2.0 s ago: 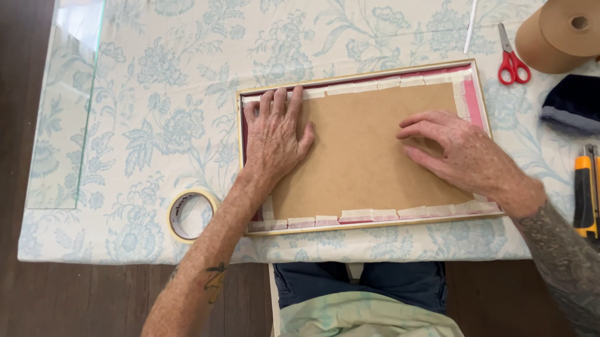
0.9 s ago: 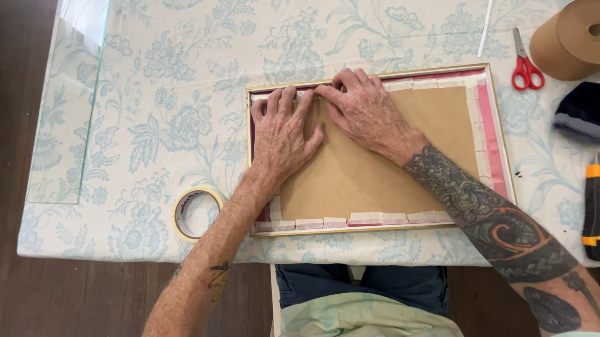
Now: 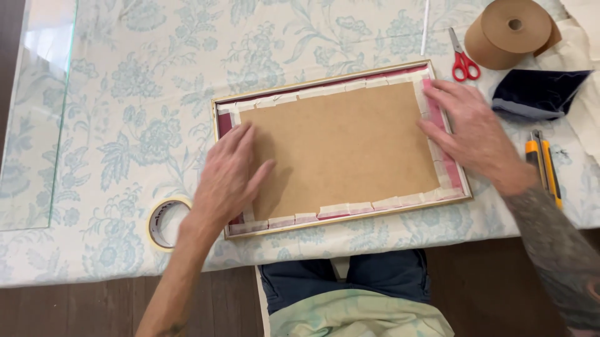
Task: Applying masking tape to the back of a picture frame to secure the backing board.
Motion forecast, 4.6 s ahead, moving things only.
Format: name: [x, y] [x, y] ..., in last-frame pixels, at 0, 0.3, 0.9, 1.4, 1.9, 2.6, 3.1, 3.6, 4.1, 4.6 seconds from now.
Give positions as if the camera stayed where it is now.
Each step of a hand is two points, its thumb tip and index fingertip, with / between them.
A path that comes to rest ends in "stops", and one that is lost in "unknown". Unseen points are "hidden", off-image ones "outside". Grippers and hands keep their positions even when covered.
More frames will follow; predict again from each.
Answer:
left hand: [275, 163]/[255, 124] [320, 129]/[298, 94] [319, 124]/[288, 92] [321, 123]/[296, 92] [368, 92]/[363, 87] [365, 92]/[363, 88] [365, 89]/[358, 88] [363, 88]/[358, 87] [364, 88]/[360, 84] [370, 83]/[362, 87]
right hand: [420, 124]/[422, 89] [387, 99]/[384, 74] [386, 100]/[381, 76] [384, 101]/[380, 73] [396, 80]/[392, 76] [385, 86]/[393, 82] [386, 77]/[392, 78] [385, 81]/[384, 74] [390, 78]/[391, 79] [383, 72]/[390, 69]

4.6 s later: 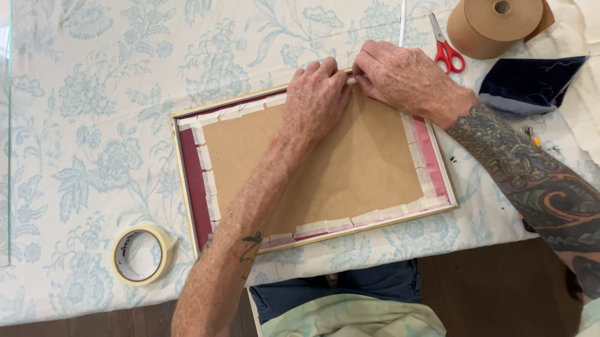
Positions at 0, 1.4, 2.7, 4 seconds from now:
left hand: [347, 83]/[338, 87] [335, 83]/[338, 90] [351, 115]/[342, 96] [244, 265]/[210, 224]
right hand: [358, 71]/[366, 68] [355, 76]/[356, 74] [375, 95]/[368, 85] [382, 124]/[374, 96]

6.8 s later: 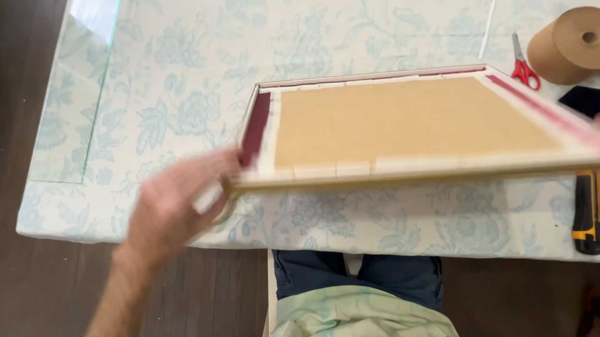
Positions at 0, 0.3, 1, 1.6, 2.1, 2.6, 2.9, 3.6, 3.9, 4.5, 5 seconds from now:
gold picture frame with brown backing board: [398, 122] [383, 155] stops
left hand: [236, 185]/[238, 164] [252, 233]/[265, 219] [264, 237]/[277, 215] [269, 235]/[261, 218] [264, 233]/[271, 220] [281, 194]/[275, 177] [303, 164]/[275, 119] [285, 113]/[270, 95] [296, 115]/[273, 94] [318, 123]/[294, 92] [273, 153]/[251, 137]

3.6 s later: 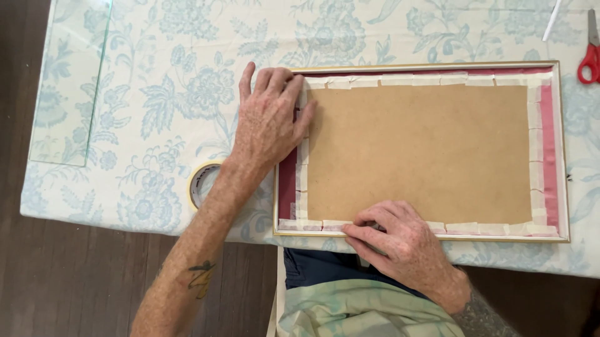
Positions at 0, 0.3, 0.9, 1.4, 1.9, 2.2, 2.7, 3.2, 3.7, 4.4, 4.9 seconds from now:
gold picture frame with brown backing board: [419, 153] [419, 153] [419, 153] [419, 153] [419, 157] [420, 177] [469, 90] outside [491, 82] [453, 120] [426, 133]
left hand: [314, 102]/[298, 80] [325, 104]/[301, 78] [351, 116]/[324, 77] [300, 150]/[274, 128] [308, 207]/[278, 170] [251, 207]/[247, 177] [158, 107]/[239, 54] outside [258, 35]/[303, 60] [254, 34]/[291, 43] [261, 17]/[291, 37]
right hand: [348, 235]/[348, 229] [348, 235]/[349, 230] [395, 257]/[392, 242] [564, 189]/[577, 162] [557, 208]/[554, 191] [571, 241]/[580, 206] outside outside outside outside outside

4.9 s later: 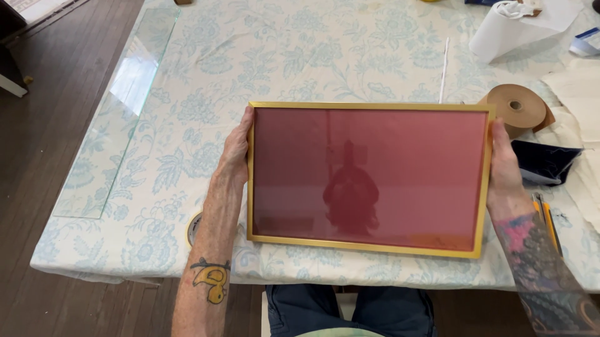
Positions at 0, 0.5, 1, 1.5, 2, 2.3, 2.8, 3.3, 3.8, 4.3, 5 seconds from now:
gold picture frame with brown backing board: [367, 178] [359, 172] [360, 171] [359, 171] [358, 171] [357, 171] [370, 115] [368, 194] [363, 195] stops
roll of cream masking tape: [194, 229] [194, 229] [194, 229] [194, 229] [194, 229] [194, 229] [194, 229] [194, 229] [194, 229] [194, 229] [317, 200]
left hand: [249, 107]/[269, 118] [249, 106]/[267, 119] [248, 105]/[267, 116] [247, 102]/[265, 115] [247, 103]/[265, 115] [248, 102]/[265, 114] [202, 80]/[236, 88] [228, 224]/[235, 194] [291, 251]/[257, 221] [237, 248]/[214, 227] [328, 222]/[304, 186]
right hand: [494, 119]/[461, 125] [475, 108]/[449, 109] [479, 109]/[450, 112] [477, 100]/[443, 111] [476, 101]/[448, 112] [475, 100]/[447, 112] [574, 65]/[533, 67] [529, 225]/[504, 196] [479, 235]/[468, 204] [473, 229]/[469, 206] [331, 229]/[326, 207]

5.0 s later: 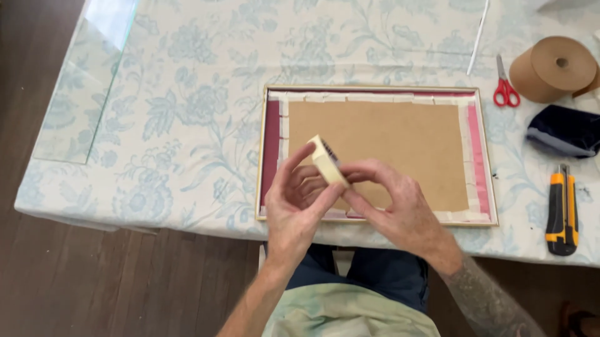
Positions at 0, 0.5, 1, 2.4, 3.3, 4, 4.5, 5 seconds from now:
roll of cream masking tape: [328, 164] [341, 105] [399, 110] [377, 108] [376, 110] [373, 108] [371, 106] [441, 104]
left hand: [342, 189]/[316, 147] [307, 98]/[305, 94] [293, 92]/[290, 90] [280, 102]/[284, 101] [281, 102]/[283, 100] [274, 103]/[279, 94] [305, 136]/[286, 103] [299, 130]/[290, 105]
right hand: [344, 197]/[340, 172] [334, 115]/[321, 98] [359, 89]/[354, 83] [350, 102]/[357, 101] [347, 104]/[356, 97] [347, 104]/[358, 97] [347, 98]/[349, 104] [410, 87]/[402, 95]

